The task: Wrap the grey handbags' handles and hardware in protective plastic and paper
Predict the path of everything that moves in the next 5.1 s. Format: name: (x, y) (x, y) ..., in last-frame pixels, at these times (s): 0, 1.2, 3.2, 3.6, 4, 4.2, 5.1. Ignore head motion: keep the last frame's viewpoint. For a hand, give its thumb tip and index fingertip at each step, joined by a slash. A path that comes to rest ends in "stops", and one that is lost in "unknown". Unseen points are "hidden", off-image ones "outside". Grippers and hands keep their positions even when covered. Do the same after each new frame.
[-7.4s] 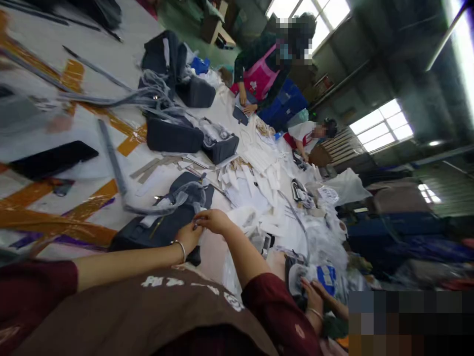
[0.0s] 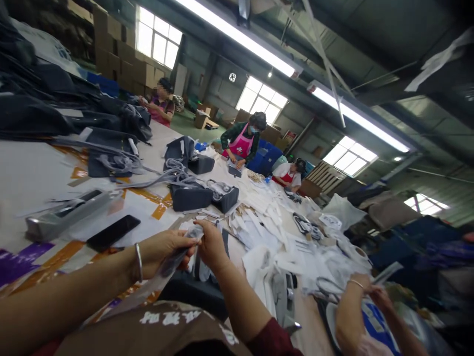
long plastic-wrapped grey strap: (185, 247) (188, 243) (187, 260) (196, 249) (204, 261) (204, 260) (216, 228)
right hand: (197, 235)/(192, 221) (207, 224)/(213, 205) (191, 274)/(190, 290) (209, 266)/(200, 282) (211, 268)/(207, 260) (212, 258)/(203, 256) (214, 238)/(218, 212)

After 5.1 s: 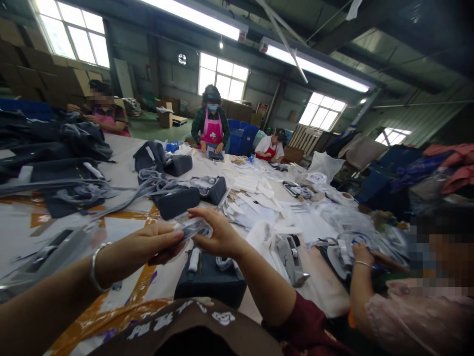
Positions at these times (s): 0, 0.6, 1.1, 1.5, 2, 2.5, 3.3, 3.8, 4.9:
long plastic-wrapped grey strap: (190, 228) (184, 259) (191, 238) (196, 230) (199, 207) (196, 207) (222, 202) (234, 220) (218, 228)
left hand: (185, 233)/(175, 255) (177, 266)/(151, 283) (198, 241)/(189, 252) (205, 238)/(196, 236) (190, 189)/(196, 207) (197, 197)/(190, 210) (216, 212)/(219, 204) (231, 223)/(233, 220) (198, 212)/(199, 215)
right hand: (194, 238)/(188, 212) (179, 269)/(178, 256) (198, 233)/(196, 244) (201, 225)/(203, 239) (201, 219)/(200, 215) (193, 216)/(195, 217) (221, 209)/(218, 205) (233, 222)/(235, 229) (231, 231)/(230, 237)

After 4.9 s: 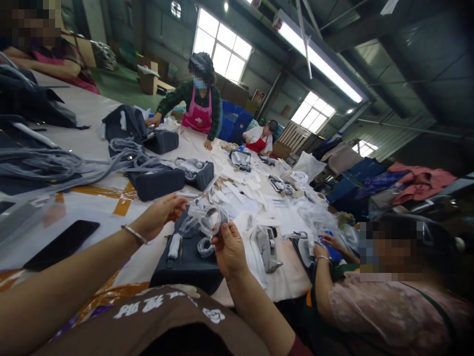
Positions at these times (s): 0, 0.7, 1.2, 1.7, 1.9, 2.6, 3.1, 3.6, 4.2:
long plastic-wrapped grey strap: (210, 220) (199, 232) (201, 234) (193, 235) (192, 236) (194, 241) (192, 243) (193, 232) (192, 236)
left hand: (188, 199)/(188, 203) (196, 231)/(195, 237) (195, 233)/(201, 231) (193, 226)/(194, 231) (192, 222)/(193, 226) (195, 230)/(198, 232) (198, 237)/(200, 234) (199, 226)/(196, 229) (201, 226)/(196, 231)
right hand: (224, 224)/(222, 229) (201, 247)/(197, 253) (207, 244)/(202, 245) (201, 246)/(198, 249) (199, 246)/(195, 249) (202, 234)/(195, 240) (199, 240)/(197, 243) (191, 240)/(187, 243) (189, 244)/(189, 248)

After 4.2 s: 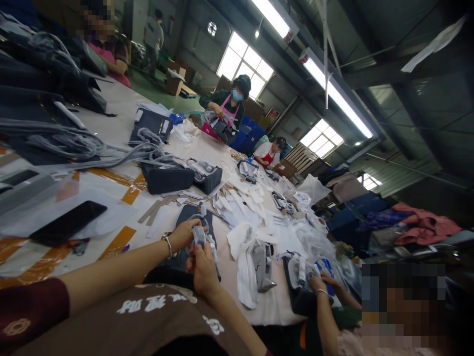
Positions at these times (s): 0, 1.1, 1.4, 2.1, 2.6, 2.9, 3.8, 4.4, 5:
long plastic-wrapped grey strap: (199, 237) (192, 244) (198, 232) (193, 237) (193, 239) (193, 240) (184, 239) (189, 236) (190, 234)
left hand: (207, 229)/(201, 233) (206, 239)/(196, 239) (207, 227)/(199, 232) (202, 231)/(193, 236) (201, 234)/(197, 235) (202, 236)/(195, 239) (175, 236)/(169, 240) (187, 237)/(182, 240) (184, 244)/(181, 251)
right hand: (196, 244)/(194, 248) (200, 240)/(192, 245) (199, 231)/(195, 235) (194, 239)/(191, 243) (191, 243)/(190, 244) (194, 234)/(192, 238) (187, 242)/(186, 244) (185, 240)/(186, 243) (185, 238)/(184, 242)

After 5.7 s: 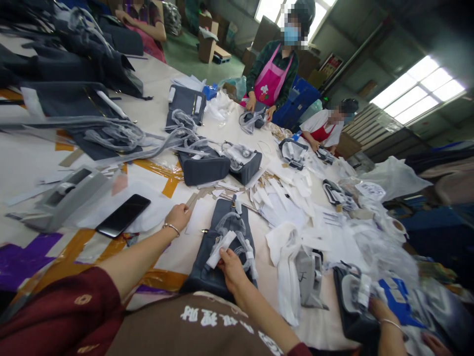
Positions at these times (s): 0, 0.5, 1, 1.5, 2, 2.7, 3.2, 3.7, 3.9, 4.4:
brown cardboard strip: (190, 206) (190, 206) (190, 206) (191, 208) (190, 210) (195, 222) (216, 239) hidden hidden hidden
left hand: (192, 213)/(190, 213) (188, 211)/(183, 209) (188, 207)/(183, 208) (193, 217)/(188, 213) (195, 223)/(190, 222) (195, 226)/(191, 230) (213, 241)/(212, 242) (223, 248)/(222, 250) (215, 245)/(213, 246) (221, 228)/(222, 223)

